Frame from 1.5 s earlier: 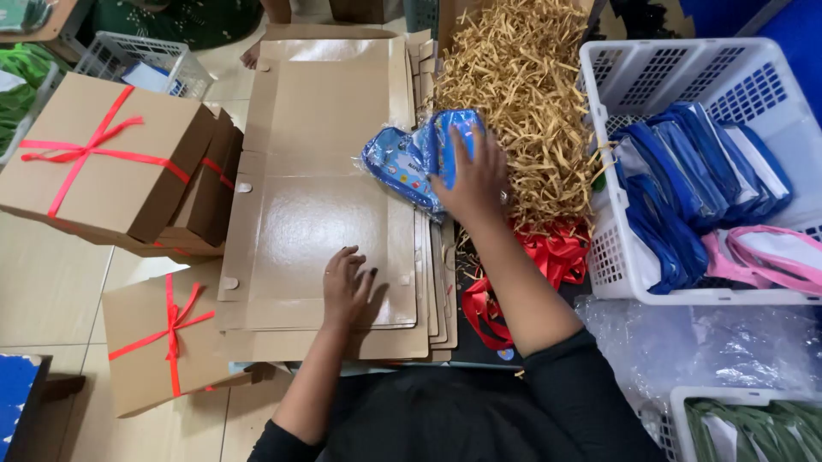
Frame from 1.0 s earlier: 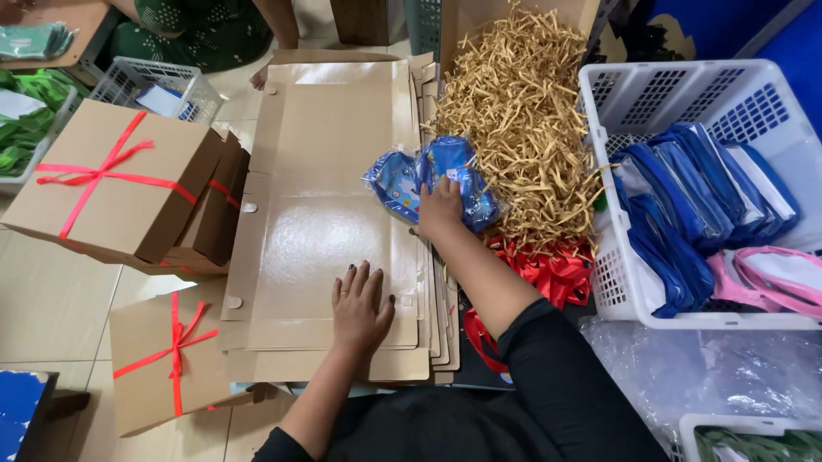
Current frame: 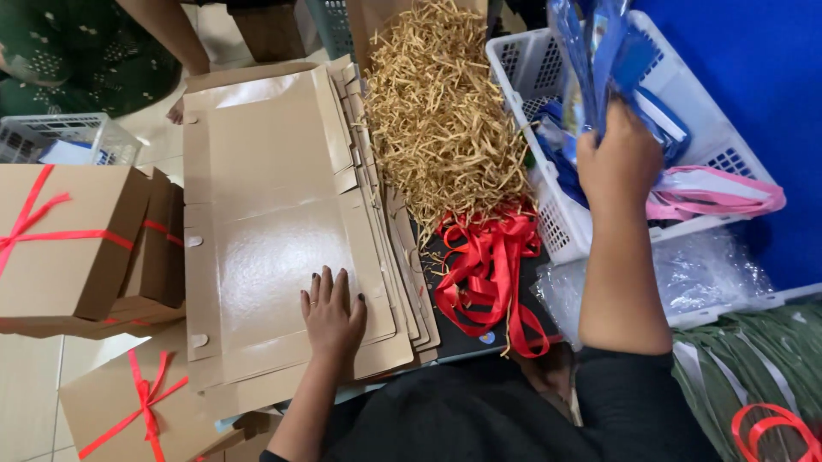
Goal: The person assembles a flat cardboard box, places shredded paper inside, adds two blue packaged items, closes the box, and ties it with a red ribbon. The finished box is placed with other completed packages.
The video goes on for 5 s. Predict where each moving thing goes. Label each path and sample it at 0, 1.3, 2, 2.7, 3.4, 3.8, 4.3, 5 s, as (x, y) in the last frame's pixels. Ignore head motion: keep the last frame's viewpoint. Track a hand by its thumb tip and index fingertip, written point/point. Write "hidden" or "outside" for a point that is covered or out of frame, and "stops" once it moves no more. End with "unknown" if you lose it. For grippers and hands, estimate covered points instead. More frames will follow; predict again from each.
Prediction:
blue pouches in clear plastic wrap: (591, 64) (583, 161) stops
brown foldable cardboard box: (276, 216) (276, 207) (275, 205) (280, 207) (256, 191) (282, 200) stops
left hand: (362, 300)/(345, 271) (357, 311)/(359, 302) (384, 323)/(376, 306) (369, 317)/(372, 304) (348, 321)/(351, 322) (358, 291)/(353, 294) (365, 280)/(363, 283) (358, 276)/(358, 278)
right hand: (593, 137)/(608, 103) (390, 286)/(395, 273) (382, 283)/(378, 269) (382, 277)/(385, 267) (350, 290)/(345, 274) (384, 276)/(386, 259) (377, 279)/(380, 264) (376, 279)/(379, 275)

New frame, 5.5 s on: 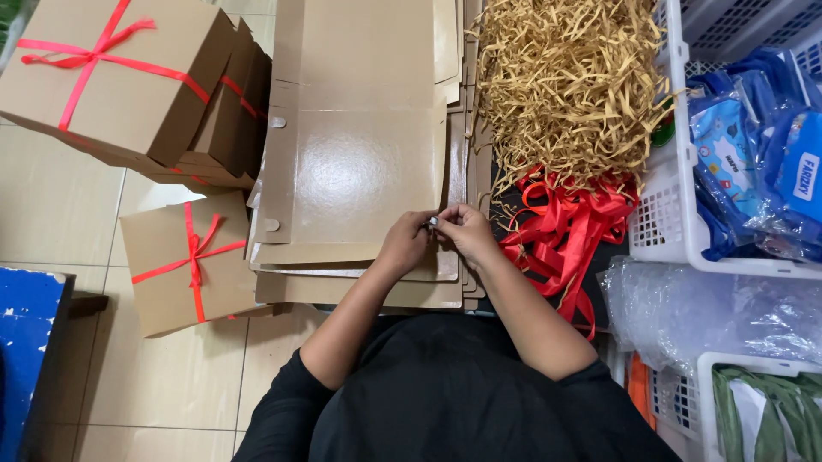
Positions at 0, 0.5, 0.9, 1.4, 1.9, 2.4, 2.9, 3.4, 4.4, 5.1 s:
brown foldable cardboard box: (365, 108) (367, 117) (363, 109) (362, 110) (374, 126) (381, 117) (386, 114) (384, 112) (385, 116) (381, 109)
left hand: (421, 232)/(439, 215) (304, 262)/(312, 253) (284, 248)/(285, 240) (309, 272)/(306, 261) (337, 258)/(317, 258) (333, 252)/(324, 239) (341, 253)/(335, 240) (344, 248)/(334, 241) stops
right hand: (431, 220)/(439, 218) (463, 221)/(465, 217) (367, 254)/(358, 234) (360, 286)/(356, 277) (343, 271)/(354, 265) (340, 260)/(351, 248) (343, 245)/(354, 239) (349, 247)/(353, 239) (345, 254)/(355, 243) (352, 243)/(354, 238)

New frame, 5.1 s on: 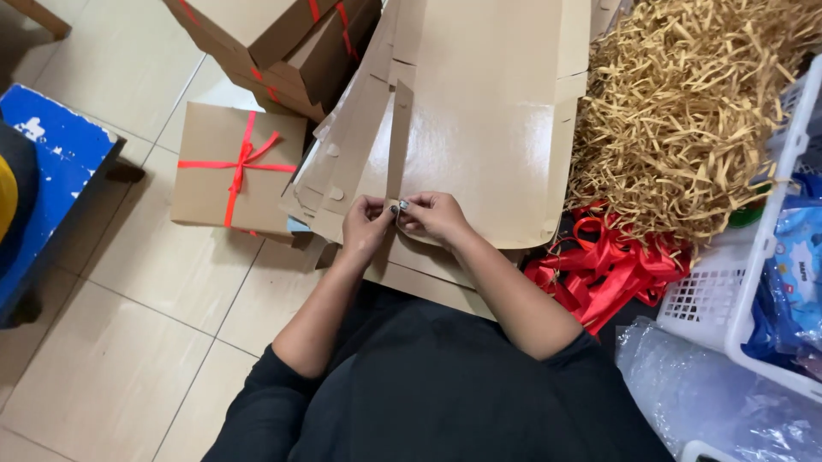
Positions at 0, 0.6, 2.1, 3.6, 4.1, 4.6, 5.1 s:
brown foldable cardboard box: (483, 90) (477, 92) (484, 96) (534, 101) (551, 121) (598, 108) (594, 75)
left hand: (394, 209)/(386, 203) (395, 206)/(388, 201) (391, 213)/(387, 212) (412, 230)/(416, 214) (424, 216)/(428, 209) (453, 186)/(452, 189) (428, 166)/(434, 140)
right hand: (403, 207)/(404, 204) (406, 204)/(408, 202) (404, 217)/(400, 212) (599, 190)/(625, 129) (611, 211)/(634, 159) (640, 225)/(687, 166) (633, 195)/(677, 136)

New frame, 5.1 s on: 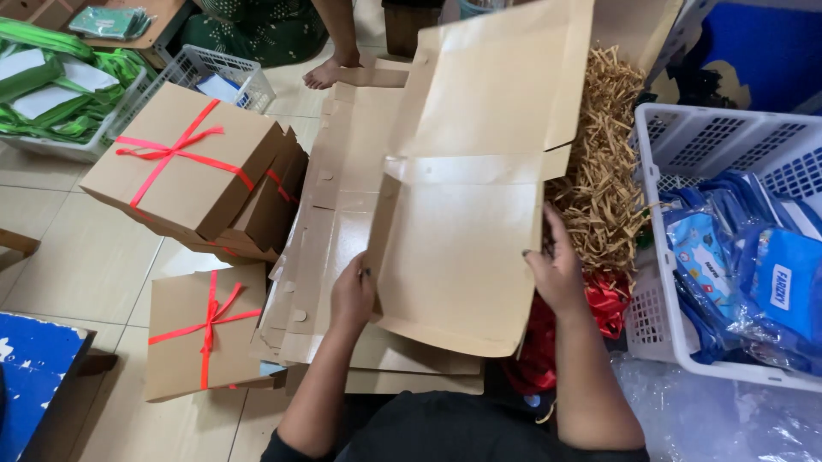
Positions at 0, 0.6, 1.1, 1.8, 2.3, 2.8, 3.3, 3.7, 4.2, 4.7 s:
brown foldable cardboard box: (465, 177) (388, 239) (395, 239) (397, 236) (395, 239) (397, 242) stops
left hand: (367, 276)/(366, 254) (397, 288)/(392, 260) (468, 292)/(468, 269) (451, 259)/(455, 254) (449, 267)/(448, 251) (447, 267)/(452, 260) (451, 270)/(455, 263) (450, 273)/(453, 266) (458, 276)/(456, 266) (454, 279)/(453, 267)
right hand: (528, 255)/(538, 204) (463, 265)/(464, 265) (472, 235)/(471, 225) (454, 276)/(454, 270) (469, 267)/(475, 250) (464, 269)/(474, 256) (464, 269)/(470, 259) (464, 271)/(470, 262) (463, 272)/(467, 266) (452, 264)/(459, 262)

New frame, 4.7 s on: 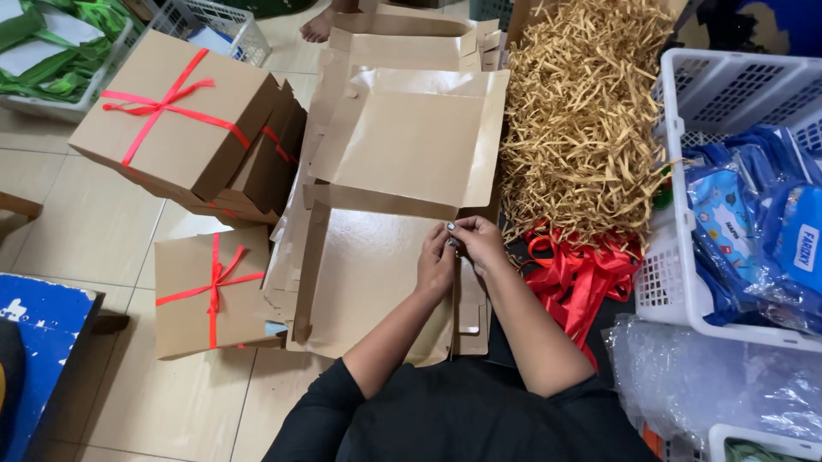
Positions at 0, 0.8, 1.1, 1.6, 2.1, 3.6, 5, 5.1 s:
brown foldable cardboard box: (396, 205) (413, 209) (400, 210) (413, 211) (412, 213) (415, 211) (502, 151) (493, 164)
left hand: (453, 240)/(452, 228) (332, 256)/(328, 250) (323, 255)/(319, 250) (338, 242)/(334, 236) (341, 241)/(337, 235) (352, 246)/(347, 244) (500, 236)/(512, 233) (478, 238)/(486, 242)
right hand: (451, 225)/(458, 222) (319, 218)/(320, 215) (346, 223)/(339, 222) (357, 248)/(355, 243) (352, 246)/(351, 241) (480, 159)/(489, 139) (660, 262)/(698, 239) (661, 263)/(688, 237)

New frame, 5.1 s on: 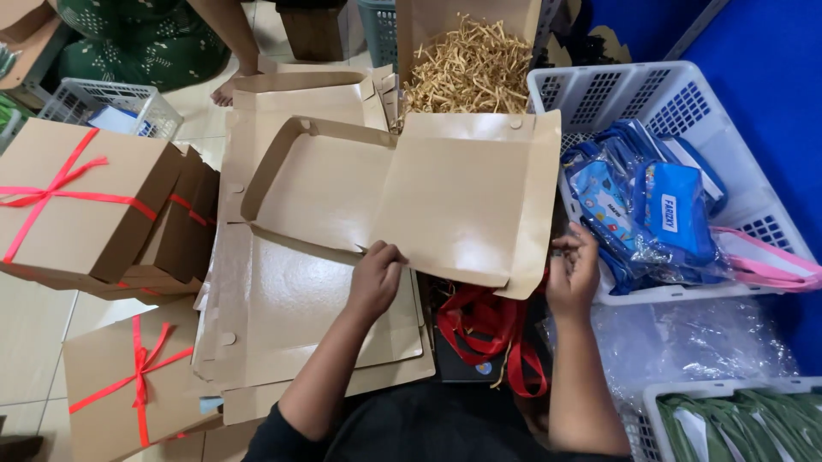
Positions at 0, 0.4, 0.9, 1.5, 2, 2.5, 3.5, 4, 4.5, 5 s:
brown foldable cardboard box: (396, 193) (372, 233) (321, 207) (315, 208) (307, 215) (305, 220) (307, 222) (305, 221) (320, 225) (329, 223)
left hand: (396, 263)/(405, 266) (304, 284)/(318, 284) (410, 376)/(405, 317) (363, 333)/(356, 334) (365, 324)/(360, 324) (360, 325)/(360, 325) (362, 321)/(371, 313) (366, 323)/(373, 303) (262, 331)/(261, 317) (279, 350)/(278, 342)
right hand: (556, 253)/(570, 226) (517, 244)/(519, 218) (415, 317)/(415, 312) (402, 323)/(404, 316) (381, 324)/(383, 318) (377, 321)/(378, 316) (368, 322)/(378, 316) (378, 316)/(381, 312) (423, 290)/(422, 287) (312, 374)/(309, 350)

